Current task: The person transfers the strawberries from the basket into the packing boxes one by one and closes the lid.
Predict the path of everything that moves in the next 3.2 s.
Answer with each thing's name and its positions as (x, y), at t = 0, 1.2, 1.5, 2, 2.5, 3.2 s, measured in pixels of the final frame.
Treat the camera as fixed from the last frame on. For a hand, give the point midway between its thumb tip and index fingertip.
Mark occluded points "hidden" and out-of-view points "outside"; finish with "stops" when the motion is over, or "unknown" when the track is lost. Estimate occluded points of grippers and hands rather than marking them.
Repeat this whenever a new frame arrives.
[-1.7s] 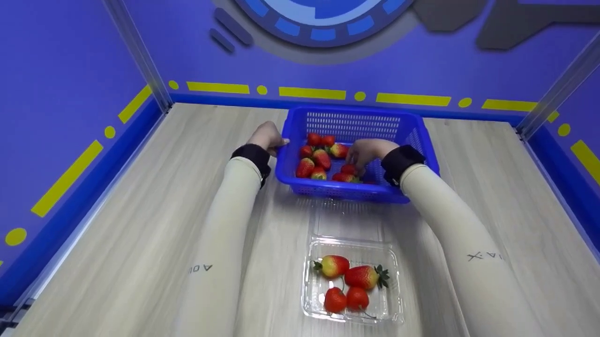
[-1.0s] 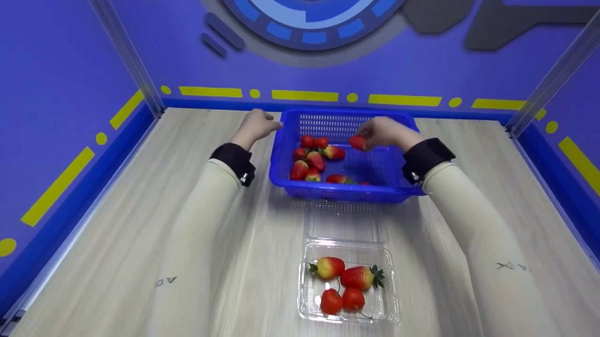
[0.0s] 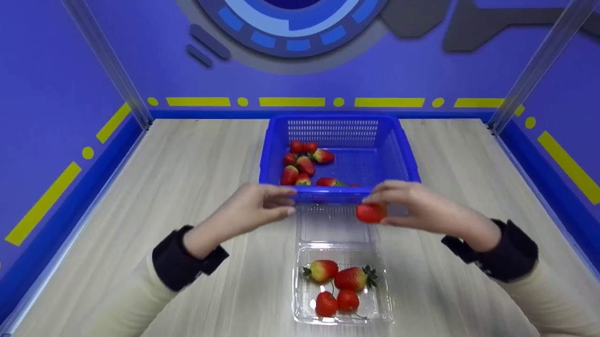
large red and yellow strawberry: (370, 213) (352, 282) (353, 286) (355, 285) (360, 283) (360, 283)
left hand: (298, 206) (299, 272) (300, 272) (297, 265) (275, 198) (269, 117)
right hand: (374, 217) (359, 284) (359, 288) (359, 288) (367, 248) (363, 107)

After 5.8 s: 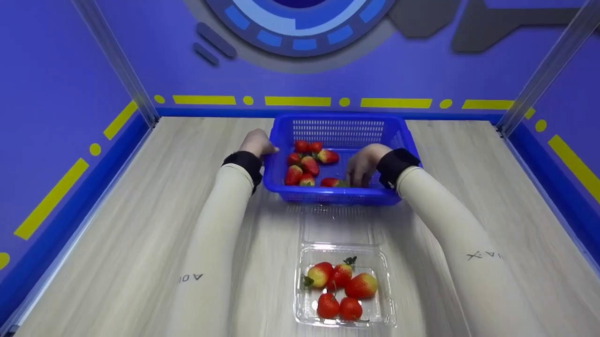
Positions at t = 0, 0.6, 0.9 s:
small round red strawberry: hidden (362, 157) (371, 135)
left hand: (277, 153) (269, 126) (265, 122)
right hand: (357, 192) (364, 162) (371, 140)

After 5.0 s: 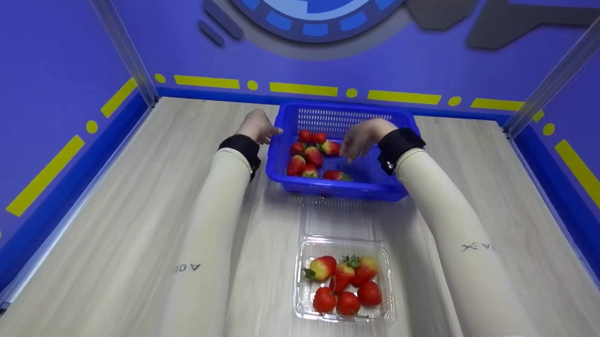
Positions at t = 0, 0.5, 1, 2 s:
red strawberry with green leaves: (335, 175) (335, 175) (331, 173) (361, 141)
left hand: (280, 137) (281, 140) (280, 138) (281, 120)
right hand: (348, 164) (338, 177) (336, 180) (362, 147)

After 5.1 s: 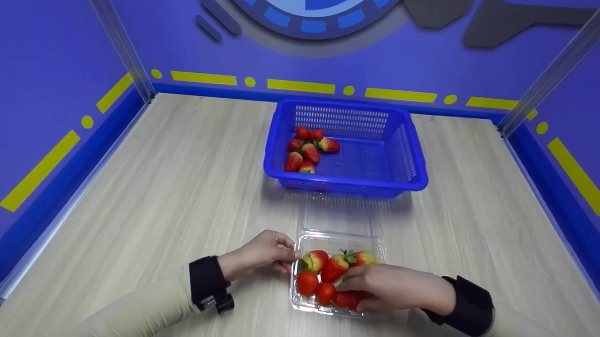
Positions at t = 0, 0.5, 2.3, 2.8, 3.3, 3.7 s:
left hand: (303, 261) (290, 217) (281, 134) stops
right hand: (352, 303) (361, 245) (332, 145) (330, 151) (331, 151) (340, 145)

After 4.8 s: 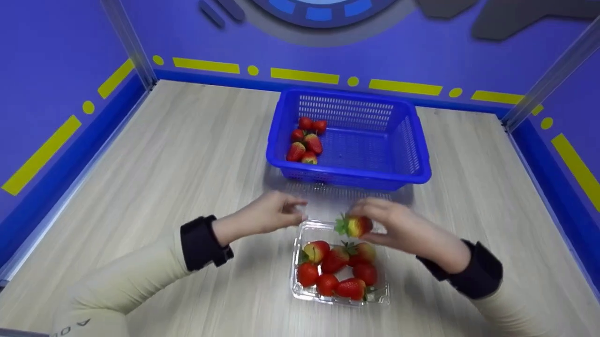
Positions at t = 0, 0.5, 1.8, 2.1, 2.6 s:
yellow-topped leafy strawberry: (358, 226) (349, 266) stops
left hand: (311, 214) (304, 246) (301, 221) (289, 134) (280, 104)
right hand: (357, 231) (348, 269) (351, 257) (351, 176) (346, 97)

